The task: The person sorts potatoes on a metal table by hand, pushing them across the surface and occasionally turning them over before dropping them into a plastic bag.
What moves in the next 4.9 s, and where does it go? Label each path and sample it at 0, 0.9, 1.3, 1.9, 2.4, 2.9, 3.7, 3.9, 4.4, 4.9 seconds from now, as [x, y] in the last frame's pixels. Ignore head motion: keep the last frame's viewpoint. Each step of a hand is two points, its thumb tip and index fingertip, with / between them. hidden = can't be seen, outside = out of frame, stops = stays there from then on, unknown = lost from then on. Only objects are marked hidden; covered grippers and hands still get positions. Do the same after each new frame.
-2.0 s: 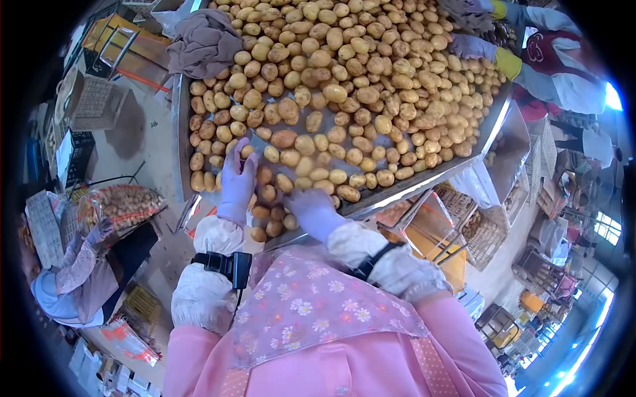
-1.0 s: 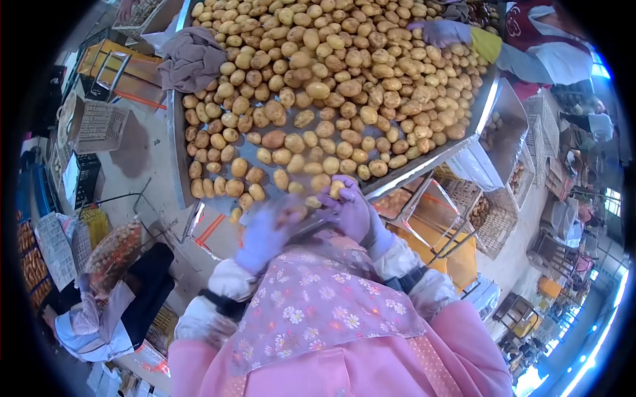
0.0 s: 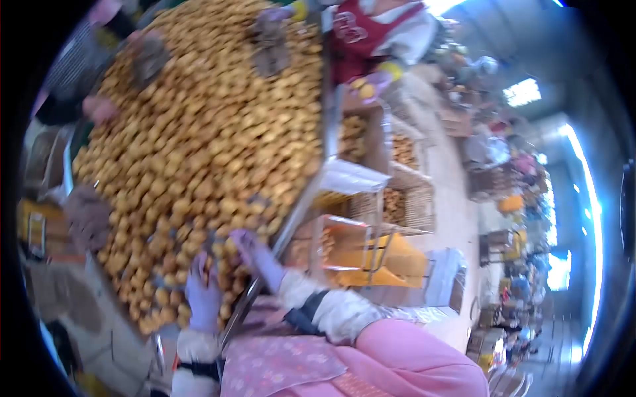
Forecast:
left hand: [217, 273]/[208, 257] [174, 299]/[159, 290] [169, 326]/[161, 313] [192, 285]/[187, 275] [152, 259]/[152, 249] [226, 285]/[223, 270] [244, 318]/[239, 298] [194, 314]/[186, 299] [185, 306]/[173, 295] [155, 308]/[157, 306]
right hand: [230, 240]/[225, 239] [238, 246]/[233, 227] [206, 254]/[197, 223] [211, 263]/[206, 259] [204, 244]/[190, 235] [223, 279]/[215, 271] [366, 254]/[369, 244] [395, 246]/[407, 233] [226, 282]/[215, 260] [188, 270]/[184, 266]

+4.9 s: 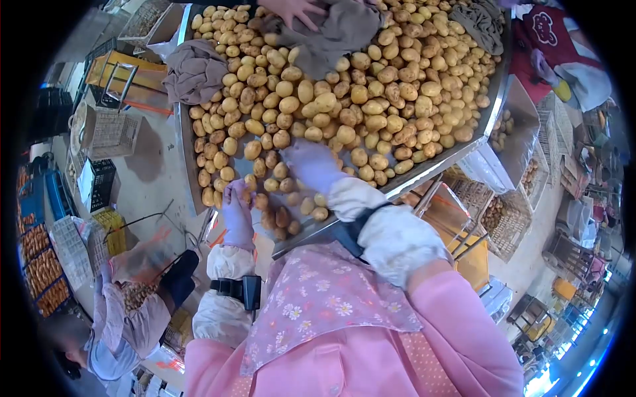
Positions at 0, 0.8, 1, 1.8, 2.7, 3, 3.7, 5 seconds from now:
left hand: [233, 183]/[237, 183] [271, 184]/[263, 164] [286, 208]/[280, 186] [278, 210]/[284, 191] [227, 157]/[230, 137] [262, 163]/[268, 148] [279, 202]/[285, 187] [340, 212]/[349, 187]
right hand: [294, 162]/[291, 156] [403, 173]/[409, 162] [411, 210]/[424, 196] [500, 218]/[516, 217] [321, 152]/[316, 128] [330, 169]/[330, 150] [395, 174]/[394, 160] [427, 209]/[429, 202]

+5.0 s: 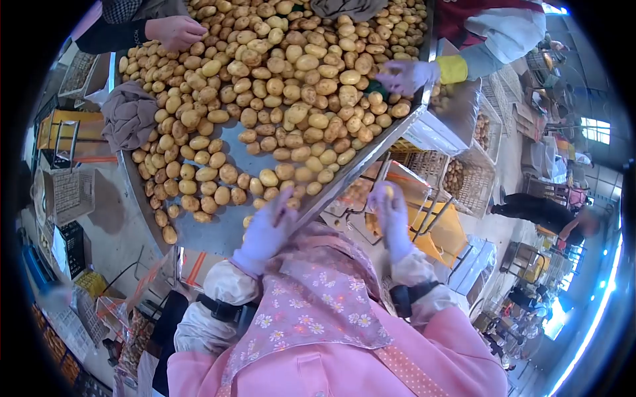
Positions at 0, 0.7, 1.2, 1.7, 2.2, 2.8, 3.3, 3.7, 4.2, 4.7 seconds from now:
oval yellow potato: hidden [308, 214] [362, 170] hidden hidden hidden hidden hidden hidden hidden
left hand: [290, 218]/[293, 191] [295, 218]/[304, 206] [202, 193]/[200, 178] [171, 216]/[164, 201] [247, 206]/[240, 185] [233, 230]/[234, 218] [197, 183]/[197, 166] [261, 189]/[258, 168] [235, 185]/[232, 169] [275, 173]/[280, 156]
right hand: [377, 191]/[378, 184] [305, 233]/[301, 189] [351, 176]/[351, 163] [238, 138]/[238, 100] [254, 200]/[248, 184] [274, 205]/[261, 187] [263, 163]/[251, 148] [315, 184]/[312, 175] [257, 160]/[253, 146] [397, 183]/[399, 173]

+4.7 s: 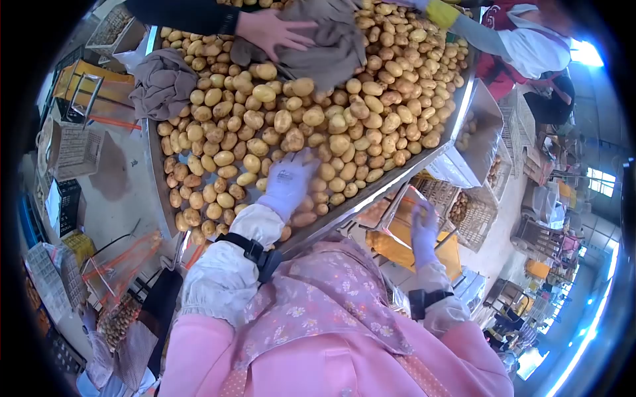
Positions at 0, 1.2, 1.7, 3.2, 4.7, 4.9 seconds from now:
left hand: [308, 178]/[315, 163] [279, 245]/[284, 223] [246, 253]/[248, 235] [230, 229]/[224, 215] [261, 222]/[255, 198] [256, 247]/[261, 230]
right hand: [416, 209]/[420, 200] [415, 205]/[420, 199] [290, 187]/[280, 168] [298, 201]/[282, 177] [324, 172]/[330, 141] [298, 210]/[292, 179]

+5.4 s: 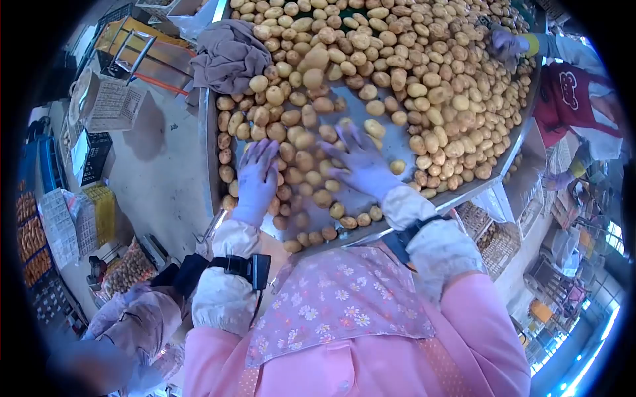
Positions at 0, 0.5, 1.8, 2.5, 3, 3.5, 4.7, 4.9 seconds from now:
left hand: [269, 166]/[271, 145] [288, 230]/[289, 212] [256, 140]/[247, 117] [266, 189]/[265, 171] [285, 156]/[281, 134] [299, 234]/[307, 217] [263, 153]/[254, 130] [289, 144]/[283, 119]
right hand: [337, 168]/[326, 146] [379, 216]/[379, 197] [325, 108]/[331, 83] [302, 189]/[291, 182] [436, 250]/[441, 241] [366, 191]/[362, 166] [328, 94]/[341, 66] [328, 189]/[317, 166]

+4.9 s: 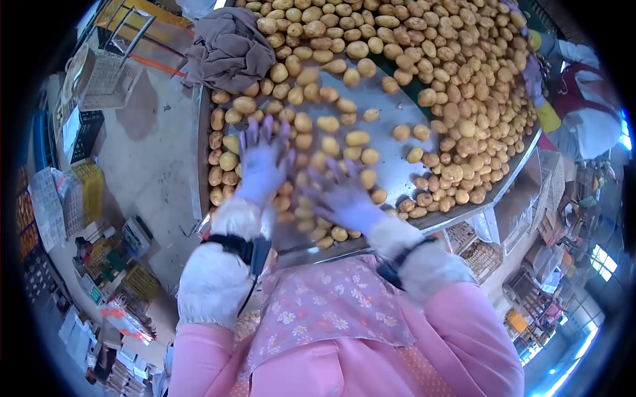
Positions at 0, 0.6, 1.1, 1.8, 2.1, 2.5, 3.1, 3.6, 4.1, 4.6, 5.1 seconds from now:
left hand: [284, 152]/[280, 125] [284, 189]/[278, 166] [296, 199]/[289, 185] [327, 199]/[336, 186] [337, 221]/[336, 196] [246, 203]/[243, 190] [257, 202]/[251, 182] [309, 217]/[307, 190] [261, 158]/[255, 135] [320, 231]/[329, 206] [254, 149]/[240, 126]
right hand: [321, 202]/[312, 177] [309, 94]/[313, 65] [385, 220]/[394, 194] [386, 186]/[385, 172] [359, 197]/[364, 180] [448, 246]/[451, 238] [361, 137]/[354, 117] [366, 183]/[367, 157] [335, 73]/[346, 42] [380, 183]/[394, 157] [313, 100]/[325, 72]

